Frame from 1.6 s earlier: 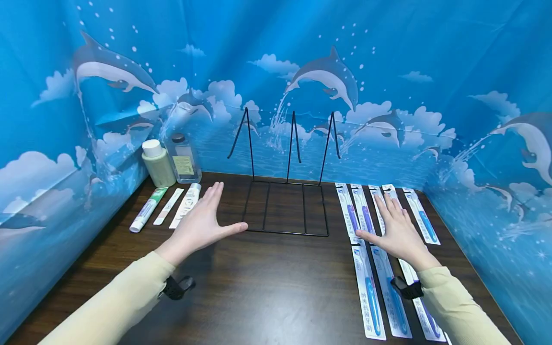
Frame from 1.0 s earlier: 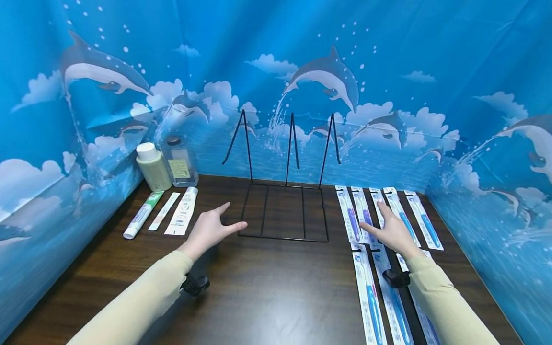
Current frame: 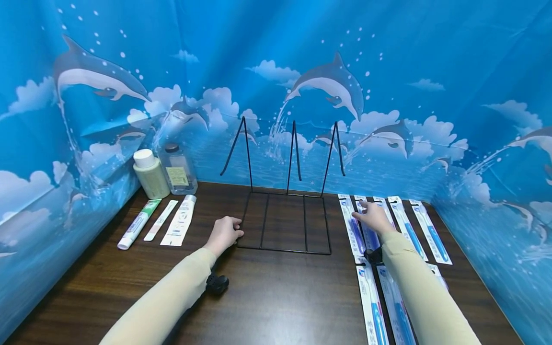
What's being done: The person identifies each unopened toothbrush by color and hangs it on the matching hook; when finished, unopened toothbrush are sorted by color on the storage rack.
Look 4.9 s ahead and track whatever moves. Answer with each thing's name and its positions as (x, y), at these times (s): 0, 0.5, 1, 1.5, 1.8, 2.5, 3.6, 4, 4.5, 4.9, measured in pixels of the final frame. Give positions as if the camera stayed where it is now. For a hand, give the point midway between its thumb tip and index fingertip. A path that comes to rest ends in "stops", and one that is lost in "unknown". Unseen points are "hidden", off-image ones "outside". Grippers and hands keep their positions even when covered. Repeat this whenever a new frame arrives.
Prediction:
packaged purple toothbrush: (354, 228) (354, 228) (351, 223) (349, 220) (352, 214) (351, 203) (350, 209) (343, 211) (340, 217) (325, 220)
right hand: (351, 208) (347, 207) (345, 206) (344, 205) (348, 198) (355, 174) (357, 182) (351, 186) (351, 193) (334, 196)

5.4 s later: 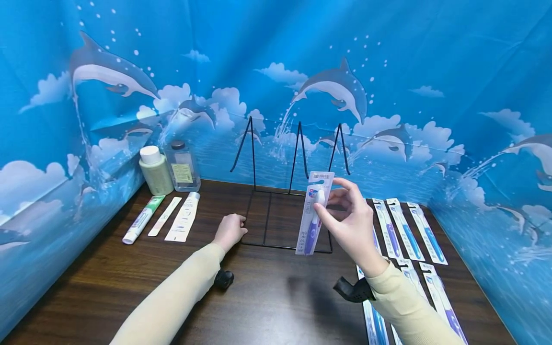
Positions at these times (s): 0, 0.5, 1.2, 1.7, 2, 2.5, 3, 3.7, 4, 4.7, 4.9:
packaged purple toothbrush: (313, 215) (286, 212) (254, 207) (241, 204) (240, 202) (242, 190) (242, 176) (249, 156) stops
right hand: (317, 193) (286, 190) (250, 183) (235, 181) (235, 178) (235, 166) (238, 152) (244, 134) (245, 134) (262, 157) (275, 174)

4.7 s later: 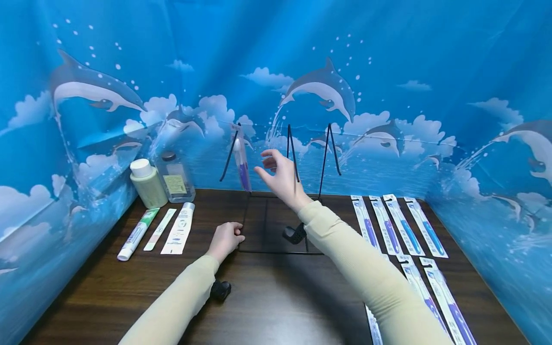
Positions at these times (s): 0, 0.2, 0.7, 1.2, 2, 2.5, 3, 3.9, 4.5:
packaged purple toothbrush: (365, 223) (365, 223) (365, 223) (365, 223) (365, 223) (363, 221) (365, 215) (363, 202) (357, 203)
right hand: (251, 162) (266, 179) (315, 190) (348, 197) (359, 204) (357, 207) (360, 200) (366, 175) (364, 174)

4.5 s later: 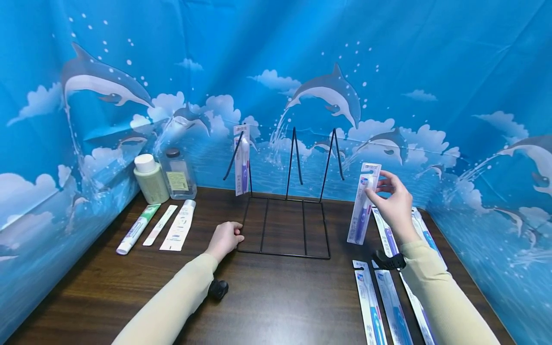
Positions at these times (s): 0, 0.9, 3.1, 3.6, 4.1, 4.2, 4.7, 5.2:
packaged purple toothbrush: (363, 205) (342, 228) (230, 205) (228, 209) (230, 208) (232, 205) (235, 191) (238, 173)
right hand: (367, 180) (355, 204) (230, 184) (225, 188) (225, 187) (226, 185) (230, 168) (234, 151)

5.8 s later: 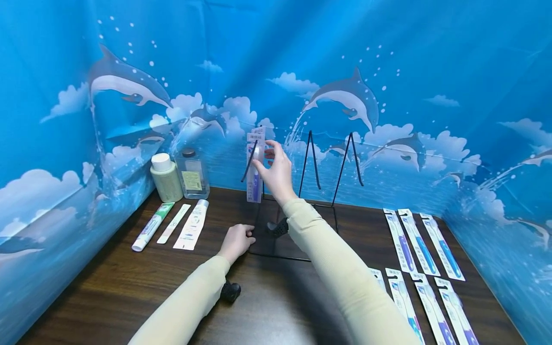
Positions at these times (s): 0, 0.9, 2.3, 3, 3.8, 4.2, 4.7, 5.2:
packaged purple toothbrush: (399, 241) (399, 241) (399, 241) (402, 236) (400, 229) (403, 218) (414, 209) (412, 200)
right hand: (254, 151) (291, 196) (401, 214) (393, 222) (391, 217) (396, 202) (407, 188) (401, 180)

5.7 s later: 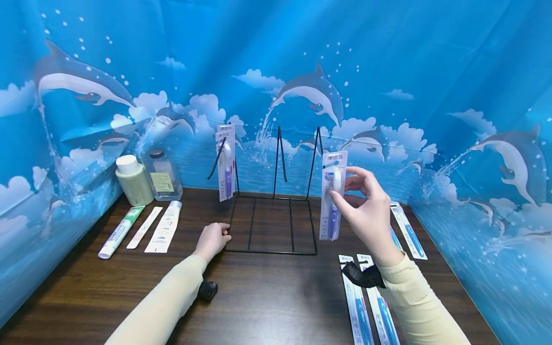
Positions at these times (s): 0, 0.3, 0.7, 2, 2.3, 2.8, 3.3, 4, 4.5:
packaged purple toothbrush: (332, 197) (297, 206) (250, 209) (218, 205) (220, 198) (223, 181) stops
right hand: (332, 180) (296, 192) (247, 195) (211, 191) (214, 183) (217, 166) (218, 163) (232, 177) (264, 197)

